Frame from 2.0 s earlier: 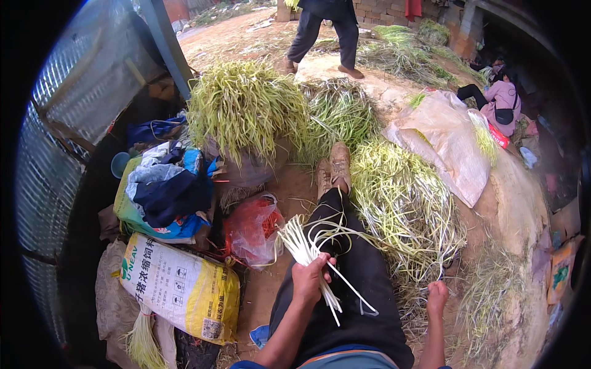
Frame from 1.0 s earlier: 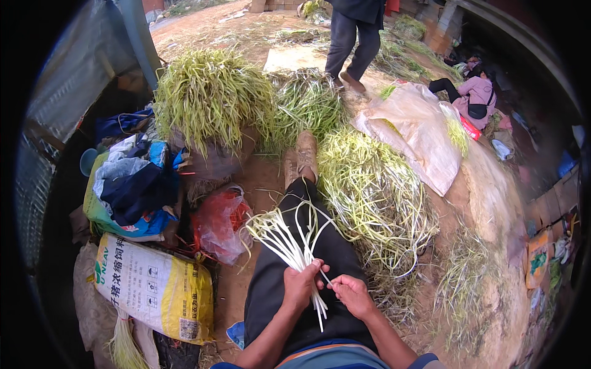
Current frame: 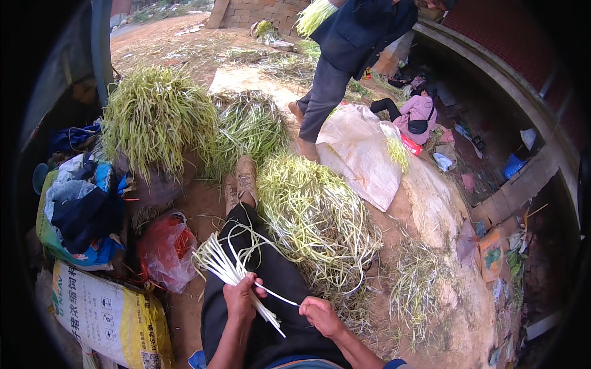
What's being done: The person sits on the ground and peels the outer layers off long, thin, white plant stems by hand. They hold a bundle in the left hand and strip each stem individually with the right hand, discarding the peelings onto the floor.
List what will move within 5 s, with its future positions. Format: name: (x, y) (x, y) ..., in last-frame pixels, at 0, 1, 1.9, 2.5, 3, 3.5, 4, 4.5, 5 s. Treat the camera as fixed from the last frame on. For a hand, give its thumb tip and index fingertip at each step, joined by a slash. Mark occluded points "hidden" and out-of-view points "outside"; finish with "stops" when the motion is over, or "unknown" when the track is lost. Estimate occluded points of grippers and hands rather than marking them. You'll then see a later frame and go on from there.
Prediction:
bundle of peeled white stems: (231, 273) (238, 276) (251, 280) (247, 283) (237, 282) (249, 276) (252, 274) (227, 278) (223, 279)
single pale stem with green tip: hidden hidden (331, 276) (273, 287) (260, 283) (273, 281) (277, 276) (254, 282) (243, 284)
left hand: (251, 274)/(253, 275) (253, 275)/(259, 277) (271, 284)/(274, 285) (271, 289)/(272, 288) (259, 282)/(259, 282) (271, 281)/(273, 283) (274, 281)/(277, 284) (249, 275)/(251, 276) (239, 275)/(241, 275)
right hand: (303, 309)/(302, 313) (338, 317)/(337, 311) (327, 292)/(326, 295) (287, 303)/(289, 303) (321, 300)/(321, 303) (297, 305)/(291, 301) (290, 297)/(294, 299) (323, 305)/(324, 308) (366, 310)/(363, 306)

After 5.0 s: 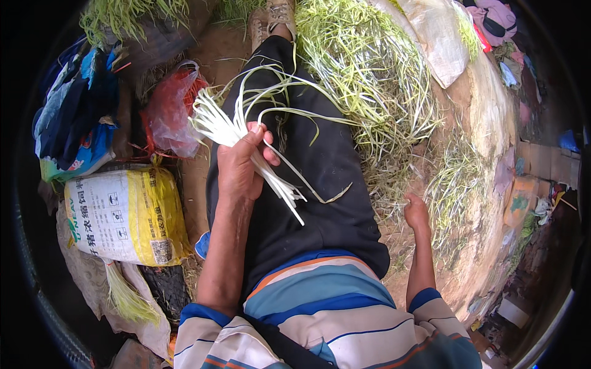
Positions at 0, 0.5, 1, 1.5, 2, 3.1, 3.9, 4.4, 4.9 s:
bundle of peeled white stems: (233, 135) (248, 141) (260, 147) (262, 147) (249, 144) (242, 141) (225, 129) (191, 123) (208, 120)
single pale stem with green tip: (263, 140) (278, 144) (290, 147) (293, 156) (278, 163) (273, 159) hidden hidden hidden
long pale stem with brown sheath: hidden hidden hidden hidden hidden hidden hidden (363, 131) (388, 123)
left hand: (257, 127)/(261, 127) (273, 132)/(276, 133) (282, 139)/(296, 139) (287, 141)/(301, 147) (266, 135)/(279, 142) (257, 132)/(270, 138) (222, 117)/(246, 114) (171, 123)/(202, 92) (209, 108)/(225, 87)
right hand: (408, 198)/(405, 190) (336, 201)/(335, 188) (336, 191)/(337, 190) (333, 190)/(333, 192) (344, 196)/(341, 201) (320, 198)/(312, 198) (366, 213)/(360, 218) (398, 152)/(401, 150) (422, 157)/(419, 157)

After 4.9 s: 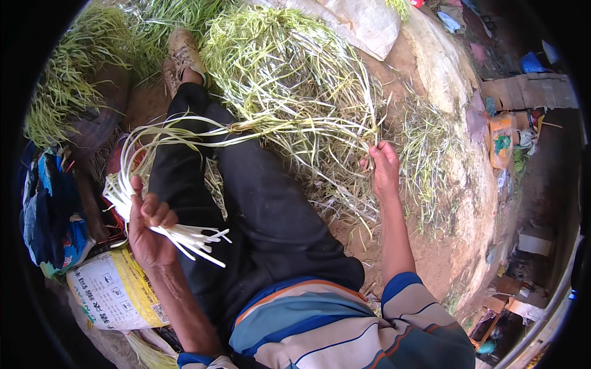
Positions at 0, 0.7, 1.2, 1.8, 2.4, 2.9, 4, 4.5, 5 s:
bundle of peeled white stems: (134, 210) (203, 191) (208, 189) (203, 198) (168, 206) (185, 203) (200, 198) (206, 194) (211, 187)
long pale stem with brown sheath: (319, 127) (251, 155) (237, 183) (221, 183) (194, 189) (201, 185) (216, 177) (225, 174) (236, 186)
left hand: (130, 201)/(136, 175) (231, 186)/(232, 181) (237, 190)/(238, 184) (233, 193)/(231, 192) (187, 191)/(185, 191) (207, 192)/(208, 190) (229, 196)/(227, 186) (233, 193)/(230, 184) (239, 195)/(237, 186)
right hand: (367, 149)/(365, 150) (283, 199)/(286, 197) (274, 216)/(276, 209) (263, 193)/(265, 198) (368, 198)/(369, 194) (239, 199)/(241, 191) (247, 185)/(246, 185) (240, 190)/(240, 188) (248, 185)/(250, 190)

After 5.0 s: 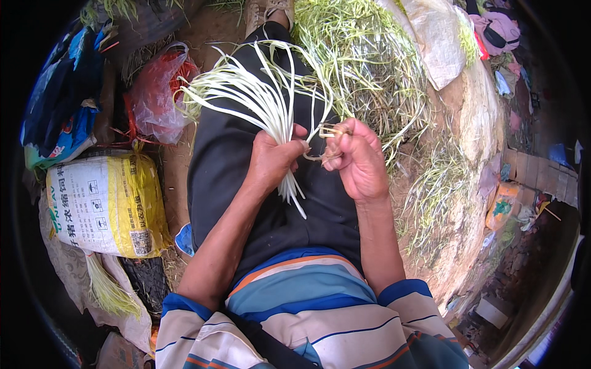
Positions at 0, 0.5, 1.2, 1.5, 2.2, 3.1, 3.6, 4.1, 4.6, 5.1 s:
bundle of peeled white stems: (276, 124) (276, 122) (276, 124) (277, 124) (229, 129) (245, 137) (224, 133) (226, 129) (206, 128) (203, 127)
long pale stem with brown sheath: (314, 132) (314, 131) (313, 133) (313, 131) (275, 133) (277, 130) (259, 127) (264, 131) (245, 127) (241, 125)
left hand: (304, 144)/(303, 135) (303, 145)/(305, 136) (301, 146)/(303, 142) (306, 137)/(307, 132) (266, 124)/(268, 116) (285, 136)/(282, 128) (259, 127)/(257, 121) (261, 128)/(263, 121) (235, 119)/(238, 112) (227, 115)/(233, 107)
right hand: (343, 135)/(340, 140) (451, 148)/(452, 139) (318, 139)/(311, 125) (313, 144)/(313, 144) (381, 182)/(382, 183) (311, 158)/(317, 154) (387, 184)/(390, 187) (345, 162)/(342, 144) (383, 190)/(381, 188) (314, 156)/(318, 152)

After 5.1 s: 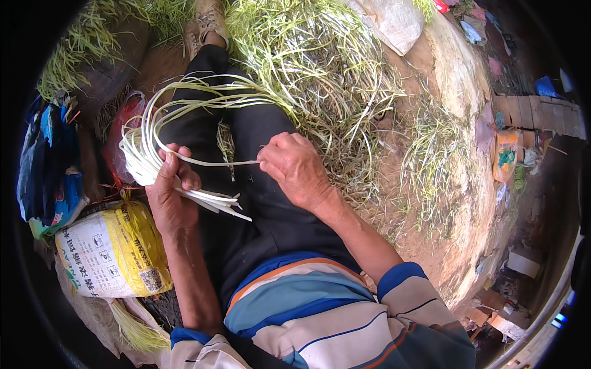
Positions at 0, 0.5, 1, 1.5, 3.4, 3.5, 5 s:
bundle of peeled white stems: (152, 172) (181, 167) (173, 166) (171, 165) (214, 152) (213, 153) (171, 165)
long pale stem with brown sheath: (185, 159) (201, 158) (206, 166) hidden hidden hidden hidden
single white stem with loose skin: hidden hidden hidden hidden (243, 140) (241, 142) (209, 156)
left hand: (167, 155)/(173, 145) (166, 159)/(202, 138) (191, 154)/(204, 151) (175, 153)/(188, 143) (247, 159)/(250, 161) (247, 159)/(249, 161) (196, 150)/(197, 148)
right hand: (265, 165)/(268, 159) (253, 153)/(251, 161) (263, 159)/(261, 164) (318, 129)/(320, 124) (267, 146)/(261, 153) (270, 147)/(263, 153) (325, 138)/(321, 119)

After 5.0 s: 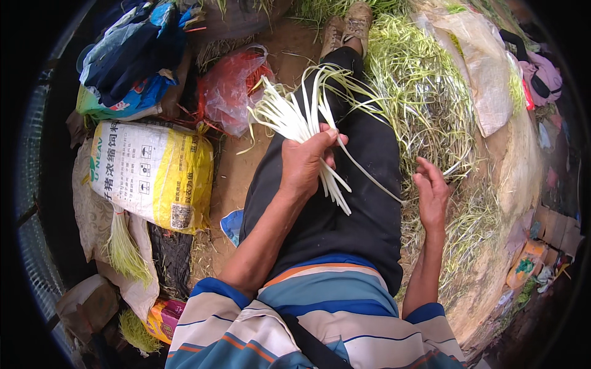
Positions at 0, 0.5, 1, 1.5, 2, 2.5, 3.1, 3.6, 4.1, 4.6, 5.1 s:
bundle of peeled white stems: (300, 129) (311, 135) (299, 126) (291, 130) (310, 151) (326, 145) (325, 145) (331, 147) (331, 148) stops
single white stem with loose skin: (340, 143) (347, 133) (322, 137) (309, 147) (325, 160) hidden hidden hidden hidden hidden hidden
tangled clump of unpeeled stems: hidden hidden hidden hidden hidden (433, 148) (425, 150) (386, 158) (370, 170) (419, 154) (408, 156)
left hand: (333, 131)/(331, 130) (338, 135)/(341, 133) (324, 128)/(324, 126) (303, 131)/(311, 131) (327, 162)/(332, 163) (345, 151)/(351, 153) (348, 152)/(352, 151) (358, 157)/(357, 155) (355, 167)/(354, 159) (353, 164)/(352, 157) (354, 157)/(353, 154)
right hand: (418, 178)/(420, 162) (371, 185)/(364, 189) (391, 201)/(388, 205) (404, 211)/(409, 202) (382, 192)/(384, 199) (432, 179)/(431, 179) (423, 174)/(425, 166) (384, 203)/(384, 186) (379, 196)/(383, 183) (451, 180)/(449, 182) (412, 187)/(411, 181)

